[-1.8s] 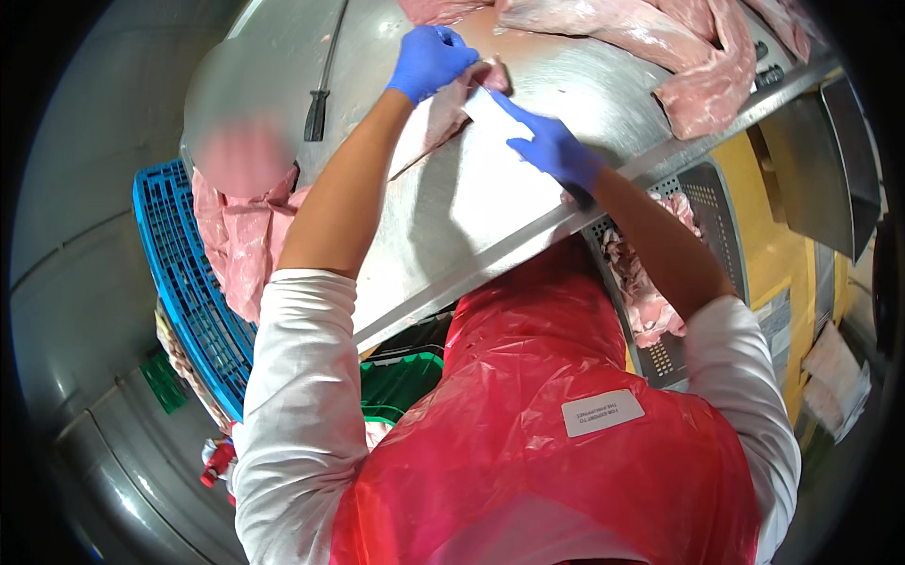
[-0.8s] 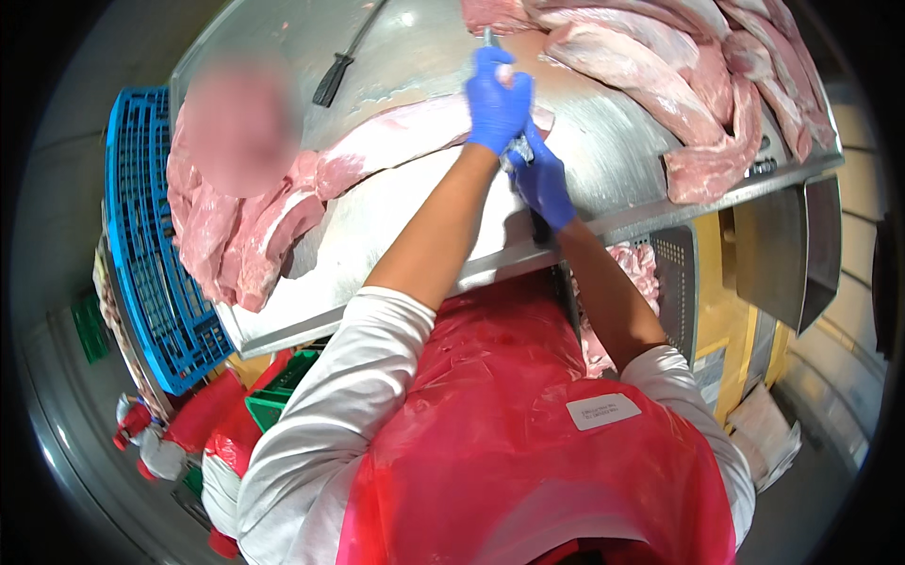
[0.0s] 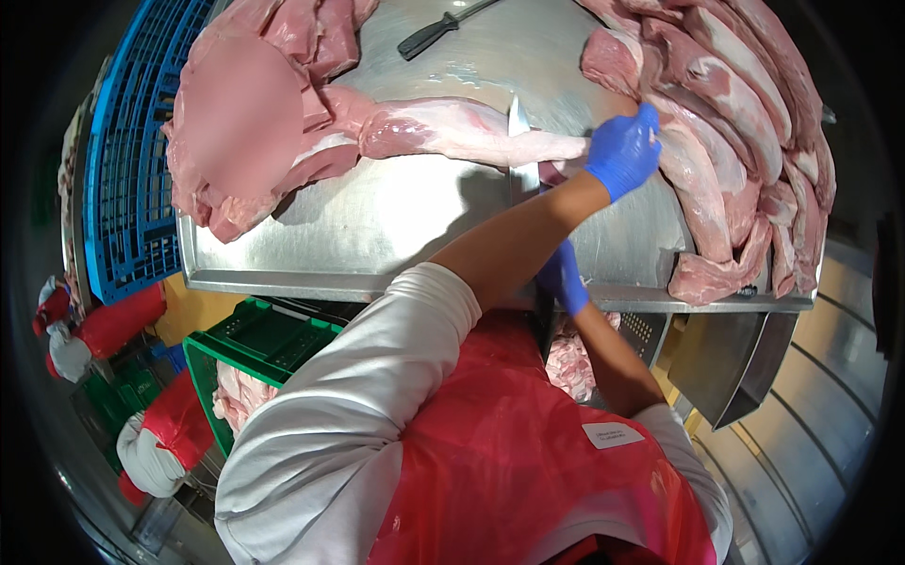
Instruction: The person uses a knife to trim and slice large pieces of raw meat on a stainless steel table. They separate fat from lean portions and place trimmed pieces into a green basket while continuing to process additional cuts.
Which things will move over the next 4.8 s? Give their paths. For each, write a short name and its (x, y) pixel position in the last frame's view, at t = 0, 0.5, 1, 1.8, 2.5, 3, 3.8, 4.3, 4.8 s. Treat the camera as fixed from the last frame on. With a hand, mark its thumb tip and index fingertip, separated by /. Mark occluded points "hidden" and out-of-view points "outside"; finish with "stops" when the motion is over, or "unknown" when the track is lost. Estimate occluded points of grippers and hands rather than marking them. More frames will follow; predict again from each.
large chef's knife: (527, 181) (514, 182) (454, 177) (414, 229) (633, 198) (579, 254) (572, 246) (583, 223) (577, 326)
long pork loin: (474, 136) (478, 151) (485, 169) (475, 168) (475, 168) (456, 159) stops
long strip of pork fat: (552, 145) (530, 143) (518, 141) (206, 298) hidden hidden hidden hidden hidden
left hand: (653, 141)/(649, 127) (676, 119)/(669, 106) (703, 120)/(694, 101) (92, 404)/(76, 370) (291, 285)/(284, 266) (584, 185)/(600, 164) (581, 188)/(601, 167) (584, 190)/(600, 168) (586, 184)/(582, 166)
right hand: (537, 226)/(544, 200) (519, 237)/(523, 208) (454, 209)/(457, 202) (442, 255)/(427, 209) (621, 222)/(648, 194) (565, 275)/(596, 255) (558, 268)/(588, 245) (568, 241)/(599, 219) (575, 363)/(593, 330)

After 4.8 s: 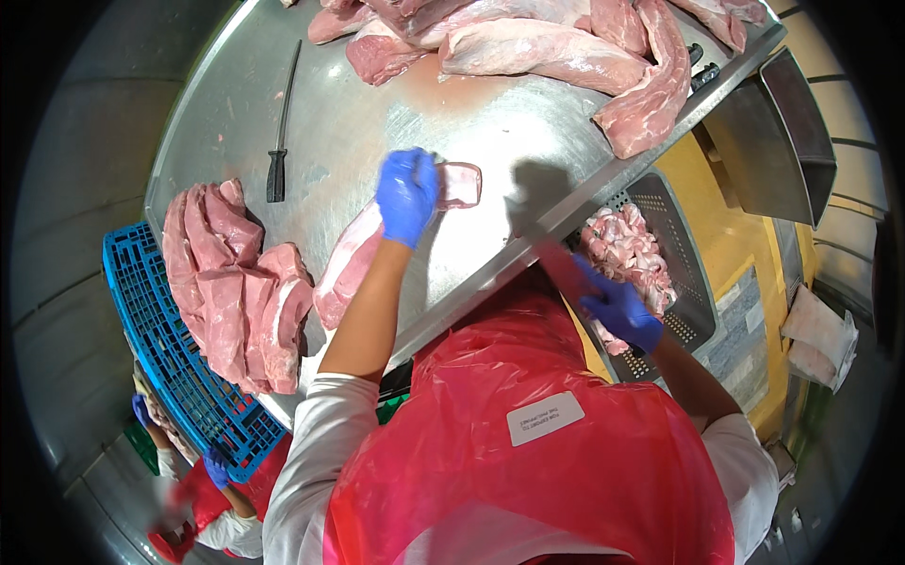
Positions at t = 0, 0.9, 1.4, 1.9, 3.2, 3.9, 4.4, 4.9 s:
large chef's knife: (559, 266) (487, 207) (496, 226) (503, 211) (386, 228) (356, 277) (288, 333) (476, 179)
long pork loin: (371, 229) (384, 223) (393, 222) (395, 227) (375, 243) (332, 295) (345, 285) (345, 285)
long strip of pork fat: hidden (427, 175) (430, 175) (420, 185) (366, 189) (319, 208) (335, 430) (364, 536)
left hand: (440, 162)/(429, 151) (469, 158)/(463, 168) (476, 135)/(466, 135) (468, 117)/(460, 118) (407, 75)/(404, 84) (257, 61)/(258, 70) (113, 364)/(112, 369) outside
right hand: (583, 298)/(577, 256) (493, 232)/(495, 187) (496, 240)/(493, 211) (507, 230)/(501, 181) (406, 263)/(396, 226) (374, 301)/(360, 266) (357, 351)/(329, 330) (514, 197)/(482, 162)

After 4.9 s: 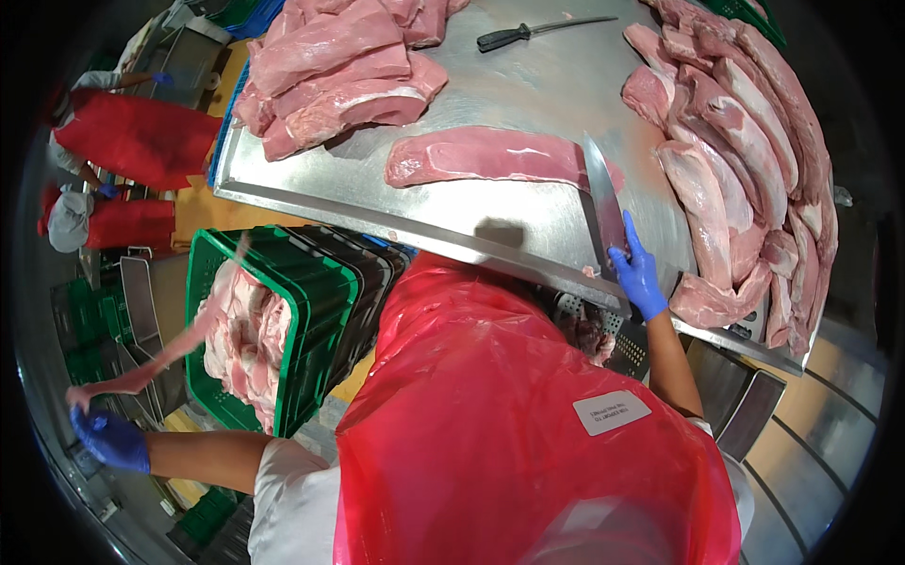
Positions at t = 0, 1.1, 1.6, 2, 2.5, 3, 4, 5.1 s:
large chef's knife: (608, 215) (556, 170) (551, 156) (631, 228) (566, 188) (548, 159) (492, 103) (568, 160)
long pork loin: (502, 157) (518, 120) (528, 113) (530, 116) (528, 115) (528, 116) (521, 109) (515, 132)
thin pork trimming: hidden hidden hidden hidden (512, 135) (510, 135) (491, 106) hidden
left hand: (85, 394)/(77, 383) (466, 96)/(490, 89) (472, 78)/(490, 74) (494, 103)/(498, 94) (525, 147)/(518, 158) (527, 147)/(517, 160) (506, 136)/(507, 151) (324, 227)/(302, 193)
right hand: (612, 250)/(623, 213) (598, 193)/(571, 168) (587, 194)/(568, 160) (652, 268)/(644, 234) (577, 227)/(585, 196) (574, 194)/(564, 161) (492, 132)/(505, 105) (559, 174)/(563, 173)

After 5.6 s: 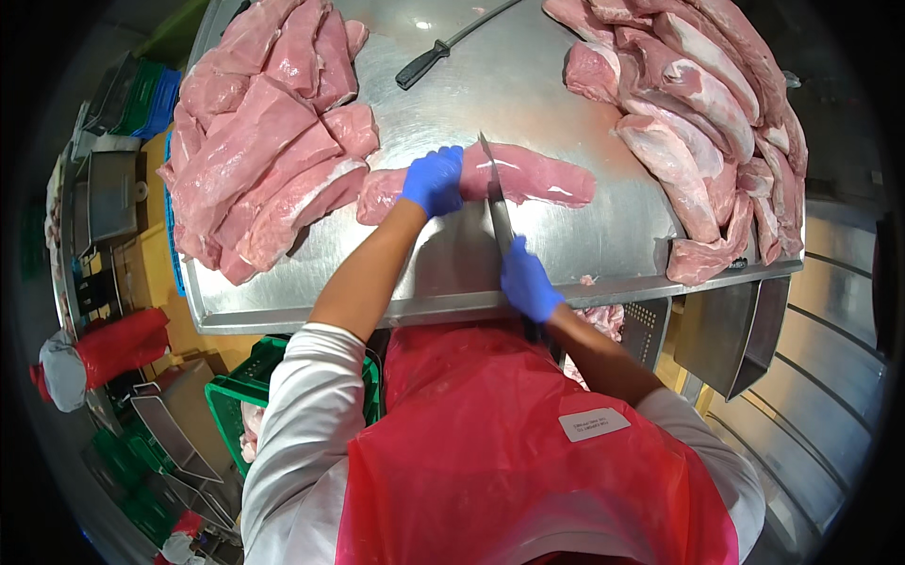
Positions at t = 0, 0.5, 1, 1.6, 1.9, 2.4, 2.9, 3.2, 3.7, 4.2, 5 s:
large chef's knife: (501, 223) (516, 221) (574, 186) (634, 255) (625, 266) (649, 337) (649, 389) (660, 363) (620, 280) (539, 82) (635, 263)
long pork loin: (474, 175) (328, 108) (190, 70) hidden hidden hidden hidden hidden hidden hidden hidden
short cut piece of lean pork: (546, 179) (546, 179) (546, 179) (534, 141) (499, 96) (436, 29) stops
fat-covered pork loin: (721, 250) (721, 250) (721, 250) (721, 250) (721, 250) (721, 250) (718, 245) (733, 236) (502, 225) (461, 185) (520, 176)
left hand: (458, 188)/(455, 159) (348, 133)/(307, 92) (225, 52)/(199, 63) (513, 144)/(510, 123) (322, 34)/outside (643, 211)/(652, 180) (697, 246)/(693, 214) (690, 212)/(702, 209) (409, 243)/(412, 203) (427, 262)/(384, 218) (419, 181)/(445, 125)
right hand: (509, 265)/(511, 262) (520, 255)/(529, 249) (564, 215)/(571, 203) (616, 268)/(616, 268) (607, 288)/(611, 284) (627, 349)/(629, 349) (627, 393)/(629, 393) (643, 368)/(643, 370) (603, 301)/(604, 296) (533, 101)/(534, 102) (635, 285)/(640, 272)

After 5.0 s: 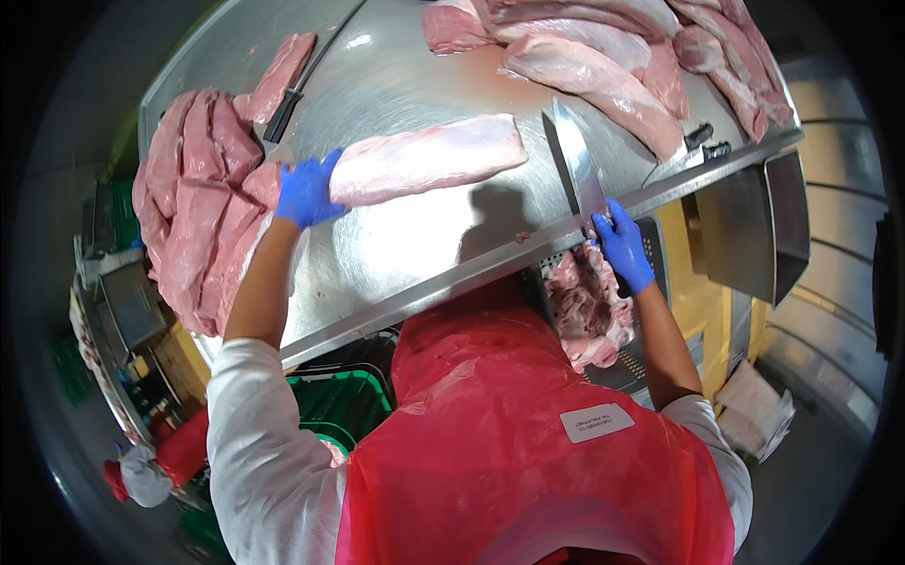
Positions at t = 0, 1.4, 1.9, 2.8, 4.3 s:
large chef's knife: (587, 191) (484, 163) (481, 161) (568, 264) (485, 120)
fat-covered pork loin: (417, 160) (356, 125) (355, 130) (376, 137) (379, 131)
left hand: (338, 205)/(338, 148) (460, 107)/(469, 79) (462, 110)/(473, 83) (481, 178)/(483, 142) (500, 148)/(496, 143)
right hand: (595, 215)/(599, 198) (471, 181)/(501, 152) (469, 187)/(496, 155) (556, 296)/(581, 263) (483, 191)/(483, 172)

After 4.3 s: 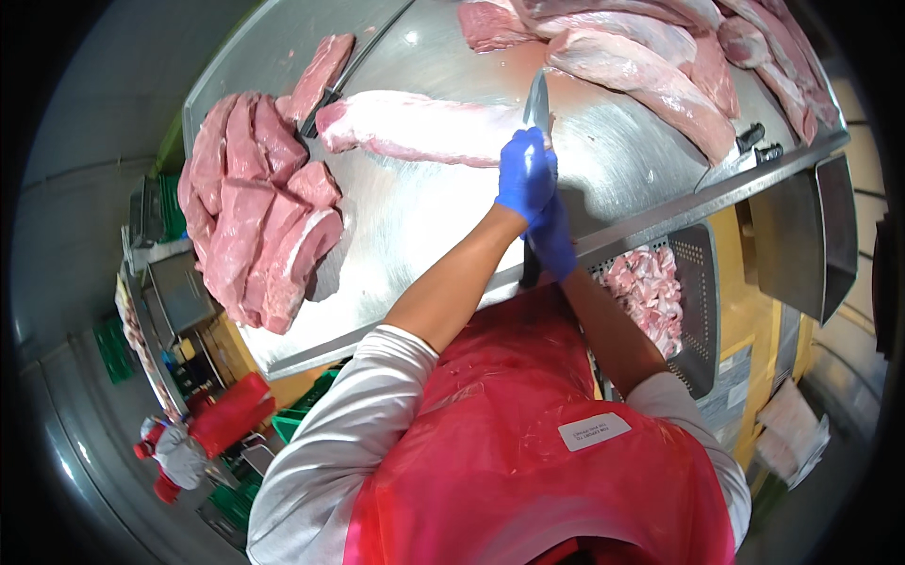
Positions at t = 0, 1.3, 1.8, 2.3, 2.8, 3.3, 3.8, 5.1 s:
large chef's knife: (536, 120) (405, 151) (335, 160) (493, 196) (547, 150) (571, 191) (553, 203) (558, 293)
fat-covered pork loin: (431, 129) (485, 119) (459, 135) (424, 138) stops
long strip of pork fat: (520, 130) (437, 130) (270, 193) (292, 454) (352, 533) hidden hidden hidden
left hand: (551, 150)/(546, 144) (581, 150)/(566, 139) (249, 240)/(230, 271) (212, 559)/(208, 564) (316, 541)/(317, 542) (419, 232)/(414, 205) (527, 140)/(532, 111) (501, 110)/(483, 87)
right hand: (534, 193)/(535, 173) (405, 171)/(414, 136) (341, 180)/(342, 145) (521, 226)/(514, 181) (551, 172)/(555, 130) (569, 203)/(595, 171) (547, 222)/(572, 190) (581, 325)/(582, 279)

